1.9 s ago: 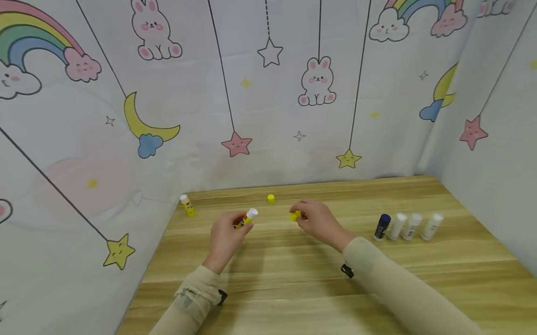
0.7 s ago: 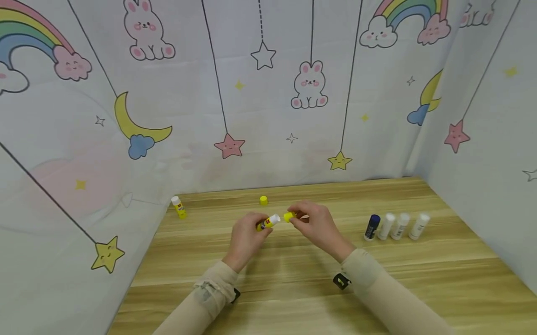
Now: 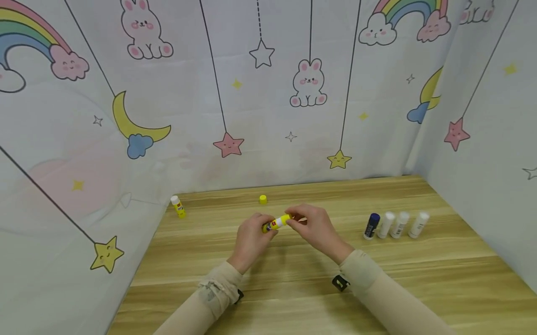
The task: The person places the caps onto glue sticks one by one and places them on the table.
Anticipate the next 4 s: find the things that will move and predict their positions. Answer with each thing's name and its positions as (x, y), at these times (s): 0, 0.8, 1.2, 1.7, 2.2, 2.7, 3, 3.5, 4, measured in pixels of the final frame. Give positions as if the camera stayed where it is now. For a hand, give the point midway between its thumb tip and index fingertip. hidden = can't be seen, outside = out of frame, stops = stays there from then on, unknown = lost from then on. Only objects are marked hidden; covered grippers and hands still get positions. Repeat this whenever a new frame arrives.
yellow glue stick: (273, 224) (277, 227) (280, 227) (296, 224) (313, 220) (331, 222) (340, 225) (349, 228) (354, 229)
yellow glue stick cap: (286, 218) (285, 222) (287, 222) (300, 219) (320, 213) (337, 216) (345, 218) (353, 220) (358, 222)
left hand: (272, 226) (276, 228) (279, 229) (288, 224) (257, 202) (231, 193) (219, 191) (196, 185) (183, 188)
right hand: (281, 217) (281, 220) (282, 220) (286, 219) (307, 214) (326, 218) (334, 220) (342, 221) (346, 223)

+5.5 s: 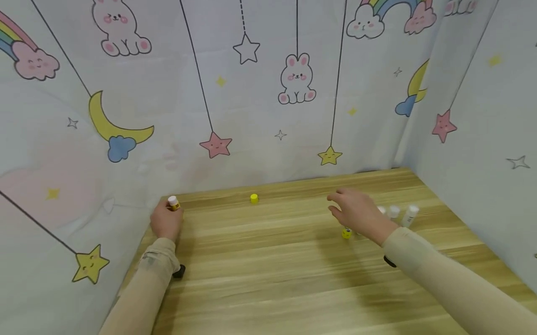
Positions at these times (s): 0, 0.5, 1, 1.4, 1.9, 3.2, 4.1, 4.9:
yellow glue stick: (175, 205) (199, 200) (219, 206) (227, 211) (227, 216) (230, 212) (234, 203) (241, 203)
yellow glue stick cap: (254, 198) (254, 198) (254, 198) (254, 198) (252, 200) (265, 201) (284, 204) (290, 213)
left hand: (175, 205) (201, 200) (221, 208) (229, 213) (229, 217) (232, 212) (235, 204) (241, 204)
right hand: (323, 205) (291, 195) (263, 196) (251, 198) (245, 199) (260, 201) (279, 204) (282, 214)

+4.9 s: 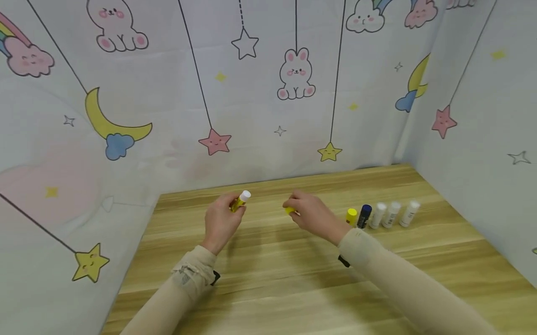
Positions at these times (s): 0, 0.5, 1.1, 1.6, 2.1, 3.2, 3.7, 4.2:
yellow glue stick: (240, 201) (252, 206) (262, 209) (264, 212) (265, 215) (267, 216) (276, 219) (306, 221)
yellow glue stick cap: (289, 210) (285, 208) (279, 203) (277, 205) (275, 207) (273, 210) (285, 211) (310, 210)
left hand: (240, 201) (251, 206) (260, 210) (262, 213) (265, 215) (266, 219) (268, 218) (270, 216)
right hand: (282, 211) (276, 208) (272, 203) (270, 205) (269, 206) (267, 210) (275, 211) (300, 213)

